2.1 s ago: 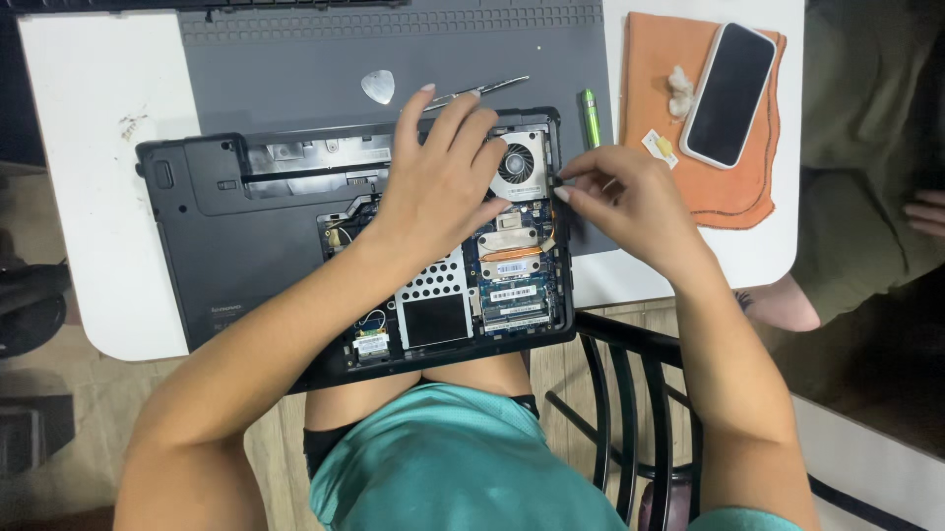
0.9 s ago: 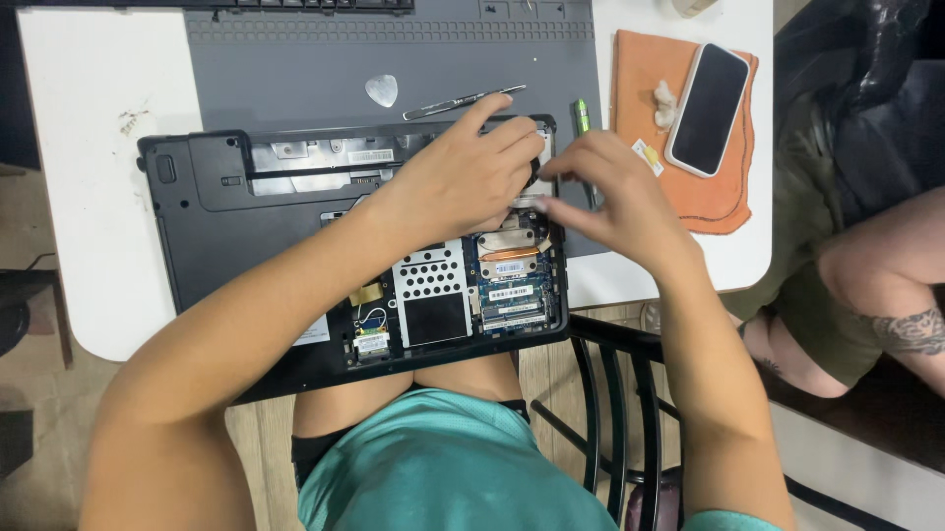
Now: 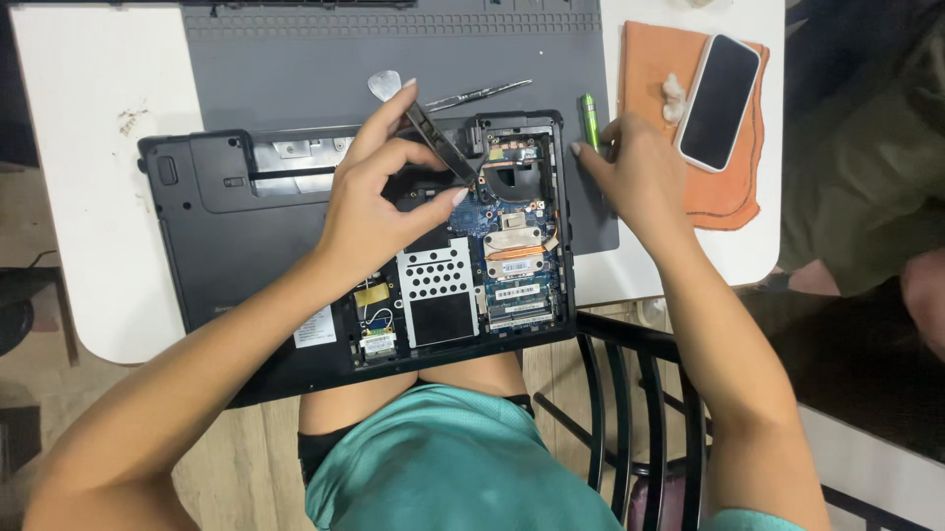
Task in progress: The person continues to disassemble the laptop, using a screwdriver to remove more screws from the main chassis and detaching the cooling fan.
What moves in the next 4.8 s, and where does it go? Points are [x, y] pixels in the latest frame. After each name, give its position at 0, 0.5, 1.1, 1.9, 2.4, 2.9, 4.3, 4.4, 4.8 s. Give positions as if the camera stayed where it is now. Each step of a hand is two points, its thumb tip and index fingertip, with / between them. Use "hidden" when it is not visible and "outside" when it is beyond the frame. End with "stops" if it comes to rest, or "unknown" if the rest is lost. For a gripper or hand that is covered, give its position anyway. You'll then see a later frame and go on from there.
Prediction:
laptop cooling fan: [440, 145] [424, 168] [422, 179] hidden hidden hidden [399, 153] stops
green screwdriver: [592, 133] [608, 93] [555, 109] [550, 113] hidden hidden hidden hidden hidden
left hand: [455, 191]/[441, 173] [426, 214]/[370, 201] [421, 234]/[379, 203] [453, 150]/[453, 120] [599, 66]/[601, 92] [566, 72]/[544, 109] [592, 100]/[619, 105] [587, 91]/[614, 105] [609, 94]/[614, 101]
right hand: [579, 146]/[609, 145] [593, 94]/[605, 88] [554, 114]/[573, 116] [549, 138]/[556, 124] [552, 137]/[595, 138] [570, 131]/[621, 140] [584, 130]/[609, 128] [590, 121]/[614, 142] [610, 145]/[620, 156]

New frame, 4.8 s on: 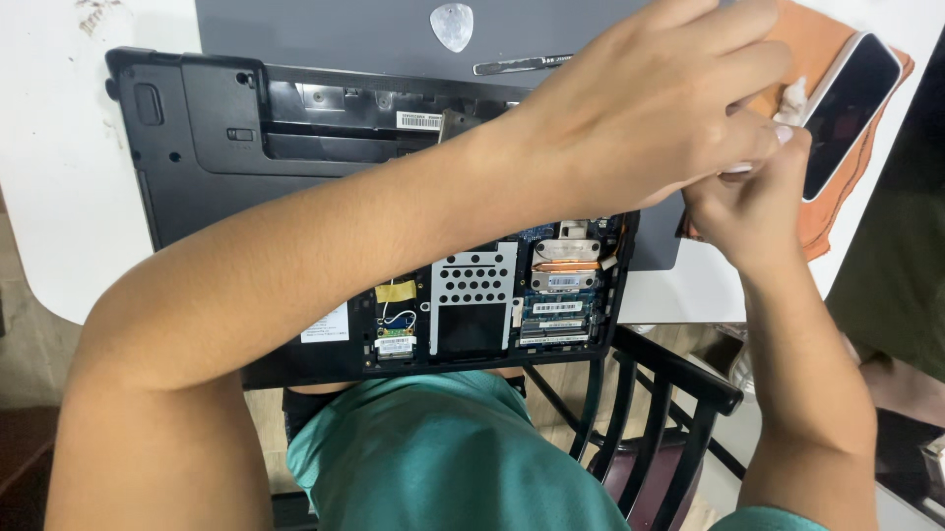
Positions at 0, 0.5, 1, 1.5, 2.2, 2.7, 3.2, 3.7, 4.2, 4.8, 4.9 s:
left hand: [766, 125]/[768, 135] [721, 120]/[710, 163] [751, 119]/[757, 117] [715, 107]/[742, 129] [736, 103]/[728, 119] [723, 127]/[751, 123] [722, 124]/[740, 127] [717, 137]/[755, 135] [720, 135]/[752, 130] [706, 130]/[734, 140] [704, 136]/[756, 123]
right hand: [705, 158]/[714, 174] [694, 125]/[707, 142] [702, 141]/[724, 156] [714, 141]/[746, 162] [695, 116]/[716, 144] [690, 116]/[711, 134] [705, 140]/[702, 154] [707, 130]/[730, 172] [694, 120]/[715, 112] [714, 121]/[719, 149] [699, 125]/[719, 155]

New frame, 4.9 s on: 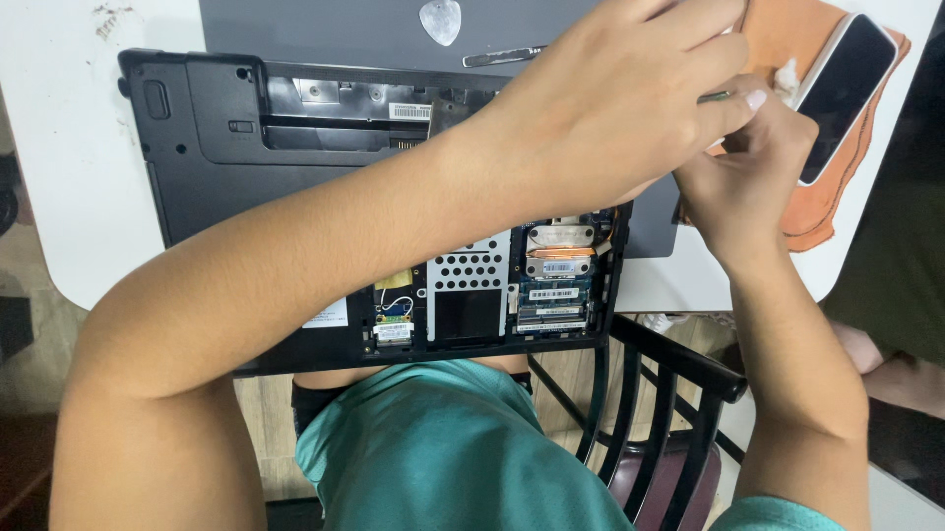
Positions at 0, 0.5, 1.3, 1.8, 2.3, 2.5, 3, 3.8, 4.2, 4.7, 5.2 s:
left hand: [684, 111]/[734, 94] [692, 101]/[718, 106] [698, 100]/[715, 107] [700, 103]/[715, 111] [705, 108]/[717, 102] [701, 106]/[713, 104] [699, 101]/[719, 101] [707, 100]/[707, 107] [708, 105]/[717, 111] [703, 106]/[717, 110] [703, 114]/[714, 108]
right hand: [687, 106]/[708, 135] [693, 96]/[703, 124] [677, 113]/[695, 137] [675, 112]/[684, 121] [694, 128]/[697, 139] [663, 117]/[679, 108] [669, 112]/[681, 96] [686, 110]/[688, 120] [671, 109]/[690, 91] [668, 108]/[686, 90] [661, 113]/[681, 91]

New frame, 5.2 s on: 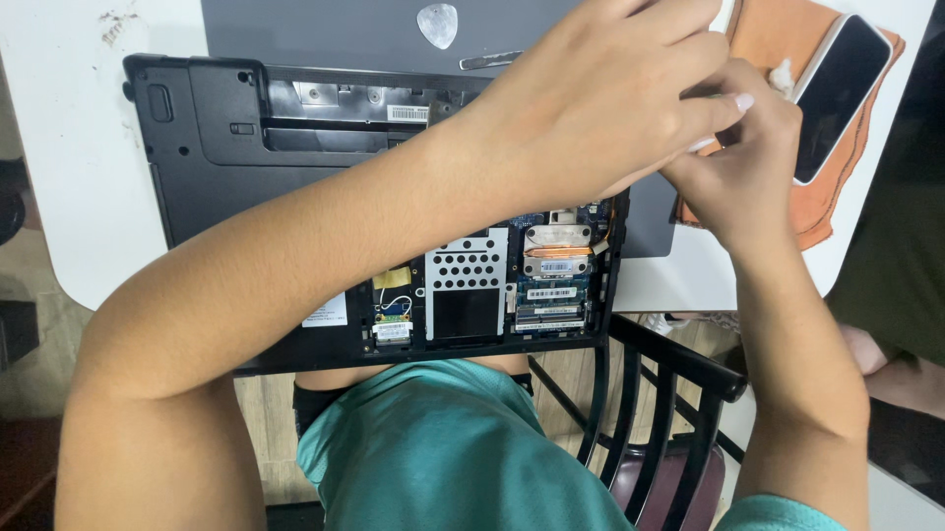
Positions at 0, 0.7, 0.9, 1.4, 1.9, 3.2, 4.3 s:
left hand: [693, 112]/[705, 106] [694, 112]/[720, 110] [701, 109]/[710, 107] [696, 118]/[713, 115] [697, 106]/[712, 106] [700, 100]/[724, 95] [709, 102]/[727, 98]
right hand: [655, 113]/[674, 91] [676, 105]/[680, 102] [698, 121]/[681, 92] [685, 128]/[679, 113] [678, 99]/[678, 99] [683, 115]/[703, 139] [667, 117]/[685, 128]

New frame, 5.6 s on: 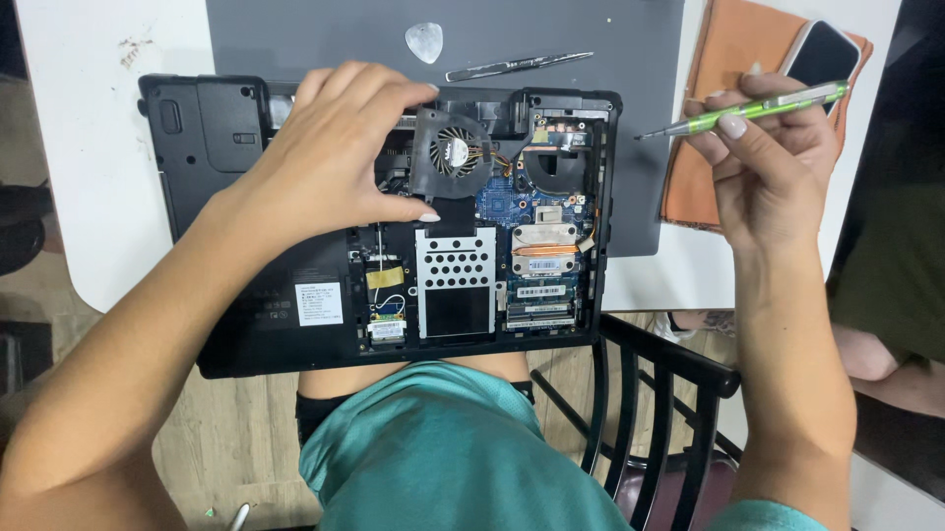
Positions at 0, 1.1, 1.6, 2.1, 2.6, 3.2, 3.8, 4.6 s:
laptop cooling fan: [450, 153] [581, 177] [580, 168] [578, 161] [580, 154] [586, 164] [576, 146] [540, 124]
green screwdriver: [746, 112] [786, 126] [786, 130] [791, 134] [794, 139] [794, 144] stops
left hand: [427, 227]/[429, 96] [557, 211]/[593, 149] [559, 209]/[589, 133] [566, 202]/[604, 118] [570, 180]/[617, 181] [547, 201]/[597, 192] [553, 195]/[621, 65] [524, 206]/[579, 29]
right hand: [724, 124]/[745, 87] [765, 135]/[793, 98] [765, 144]/[790, 105] [767, 148]/[795, 108] [770, 152]/[796, 115] [769, 159]/[794, 120] stops

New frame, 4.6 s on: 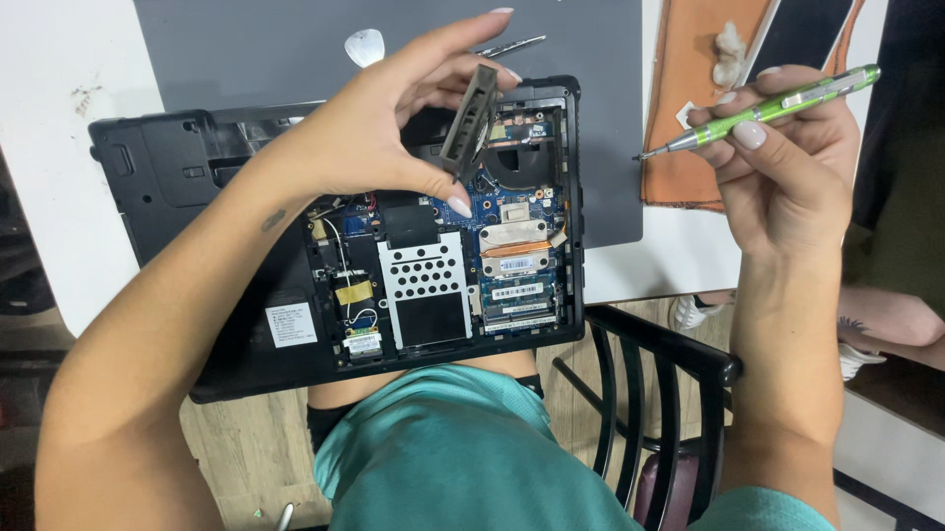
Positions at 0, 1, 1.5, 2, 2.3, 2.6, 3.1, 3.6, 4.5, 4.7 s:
laptop cooling fan: [470, 124] [541, 149] [544, 148] [524, 147] [525, 147] [526, 146] [528, 144] [524, 134] stops
green screwdriver: [765, 112] [768, 111] [767, 110] [730, 104] [703, 84] [698, 74] [666, 82] [660, 89] [642, 106] [645, 116]
left hand: [470, 209]/[497, 18] [536, 203]/[514, 128] [549, 189]/[513, 133] [503, 194]/[498, 132] [509, 194]/[504, 105] [509, 195]/[504, 136] [508, 182]/[512, 104] [499, 148]/[504, 115] [497, 148]/[515, 107] [500, 151]/[516, 108]
right hand: [740, 131]/[763, 89] [744, 128]/[766, 86] [741, 129]/[763, 84] [709, 123]/[725, 80] [677, 108]/[693, 68] [666, 92]/[691, 59] [623, 103]/[658, 73] [614, 107]/[644, 78] [591, 124]/[629, 97] [590, 133]/[626, 106]

